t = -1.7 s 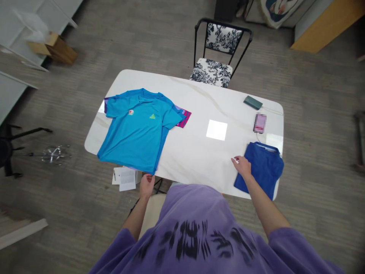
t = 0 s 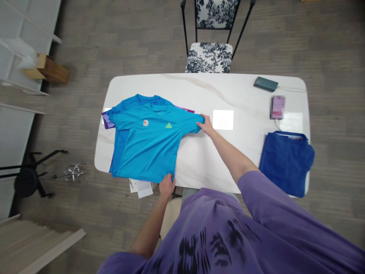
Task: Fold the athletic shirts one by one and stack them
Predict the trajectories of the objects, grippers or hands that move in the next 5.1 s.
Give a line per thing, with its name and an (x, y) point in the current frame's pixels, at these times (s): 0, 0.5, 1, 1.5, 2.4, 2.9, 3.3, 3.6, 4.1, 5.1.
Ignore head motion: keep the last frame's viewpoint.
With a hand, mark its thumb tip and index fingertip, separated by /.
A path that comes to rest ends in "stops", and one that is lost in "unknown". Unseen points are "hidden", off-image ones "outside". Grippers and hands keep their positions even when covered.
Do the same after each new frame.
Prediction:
turquoise athletic shirt with green logo and white back print: (153, 141) (180, 143) (215, 144) (213, 143) (213, 143) (212, 143) (212, 144) (214, 141) (221, 143) (221, 142)
left hand: (173, 179)/(172, 178) (206, 185)/(206, 185) (229, 153)/(227, 148) (204, 113)/(200, 105) (184, 164)/(181, 153) unknown
right hand: (194, 124)/(198, 113) (228, 126)/(230, 116) (259, 124)/(261, 115) (226, 121)/(233, 109) (220, 179)/(220, 176) (177, 182)/(179, 181) (179, 181)/(178, 180) (183, 183)/(181, 182) (211, 187)/(207, 184) (201, 103)/(204, 105)

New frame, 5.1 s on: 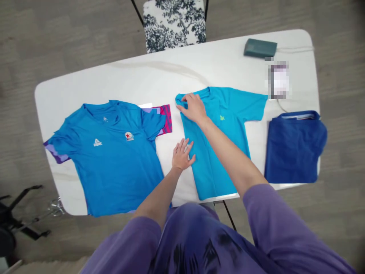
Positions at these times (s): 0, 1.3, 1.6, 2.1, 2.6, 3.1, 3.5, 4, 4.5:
turquoise athletic shirt with green logo and white back print: (216, 142) (214, 142) (214, 142) (217, 146) (221, 146) (208, 146) (206, 146) (212, 146) (217, 145)
left hand: (194, 155)/(193, 142) (196, 158)/(192, 143) (201, 164)/(194, 145) (273, 115)/(266, 111) (259, 95)/(255, 100) (205, 109)/(197, 106) (197, 117)/(190, 107) (225, 107)/(217, 92) (213, 151)/(199, 141)
right hand: (176, 102)/(182, 103) (220, 172)/(225, 163) (244, 199)/(248, 192) (261, 187)/(260, 186) (259, 194)/(256, 194) (235, 201)/(232, 200) (225, 198)/(224, 195) (229, 197)/(227, 190) (241, 191)/(241, 187)

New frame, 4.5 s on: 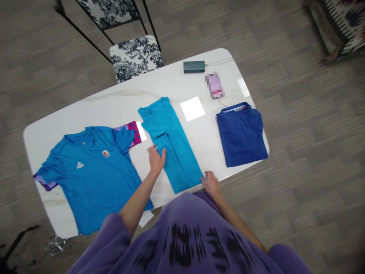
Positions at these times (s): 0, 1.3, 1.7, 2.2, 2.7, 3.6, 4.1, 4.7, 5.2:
turquoise athletic shirt with green logo and white back print: (172, 145) (158, 192) (166, 149) (168, 147) (156, 160) (253, 139) (245, 134) stops
left hand: (166, 149)/(158, 145) (147, 230)/(146, 225) (139, 144)/(137, 146) (149, 136)/(145, 137) (129, 181)/(127, 171) (232, 133)/(222, 129) (198, 205)/(189, 211) (159, 224)/(157, 225) (138, 212)/(137, 210)
right hand: (202, 178)/(203, 175) (195, 211)/(201, 204) (171, 125)/(175, 119) (172, 128)/(174, 127) (176, 165)/(184, 154) (281, 120)/(283, 113) (247, 135)/(248, 124) (227, 139)/(230, 128) (145, 166)/(147, 164)

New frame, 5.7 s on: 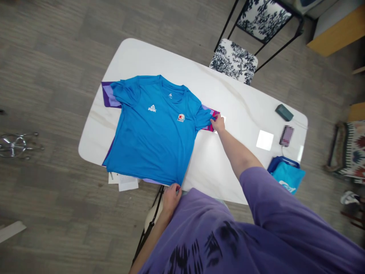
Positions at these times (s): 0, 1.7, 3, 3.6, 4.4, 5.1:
blue athletic shirt with white logo: (155, 132) (231, 155) (232, 147) (232, 147) (228, 150) (230, 151)
left hand: (179, 189)/(180, 190) (264, 197)/(261, 192) (237, 120)/(236, 108) (211, 182)/(214, 169) (200, 111)/(197, 111) (217, 110)/(212, 110)
right hand: (211, 119)/(213, 117) (285, 144)/(287, 138) (254, 127)/(260, 118) (243, 191)/(247, 182) (191, 179)/(193, 180) (202, 191)/(202, 190)

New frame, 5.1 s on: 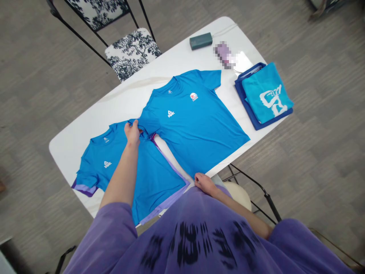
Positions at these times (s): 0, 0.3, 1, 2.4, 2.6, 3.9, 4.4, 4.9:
blue athletic shirt with white logo: (197, 123) (199, 122) (202, 118) (202, 118) (202, 118) (201, 126) (196, 126) (192, 128)
left hand: (137, 120)/(135, 124) (160, 85)/(157, 91) (190, 137)/(182, 126) (187, 138)/(178, 127) (189, 139)/(179, 128) (223, 76)/(221, 73) unknown
right hand: (197, 182)/(197, 182) (217, 171)/(214, 168) (200, 141)/(198, 140) (194, 147)/(192, 147) (205, 166)/(200, 162) (253, 135)/(251, 135) (244, 148)/(241, 148) (231, 159)/(226, 157)

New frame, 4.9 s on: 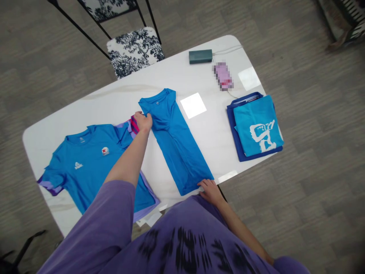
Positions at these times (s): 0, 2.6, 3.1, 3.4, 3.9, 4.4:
blue athletic shirt with white logo: (177, 143) (177, 145) (181, 172) (174, 157) (177, 139) (177, 140)
left hand: (152, 113)/(146, 111) (183, 207)/(174, 210) (171, 267)/(165, 243) (150, 221)/(146, 204) (151, 130)/(144, 127) (155, 127)/(150, 128)
right hand: (203, 192)/(198, 189) (206, 191)/(207, 186) (210, 245)/(209, 233) (194, 213)/(193, 198) (175, 121)/(180, 113) (174, 119)/(177, 117)

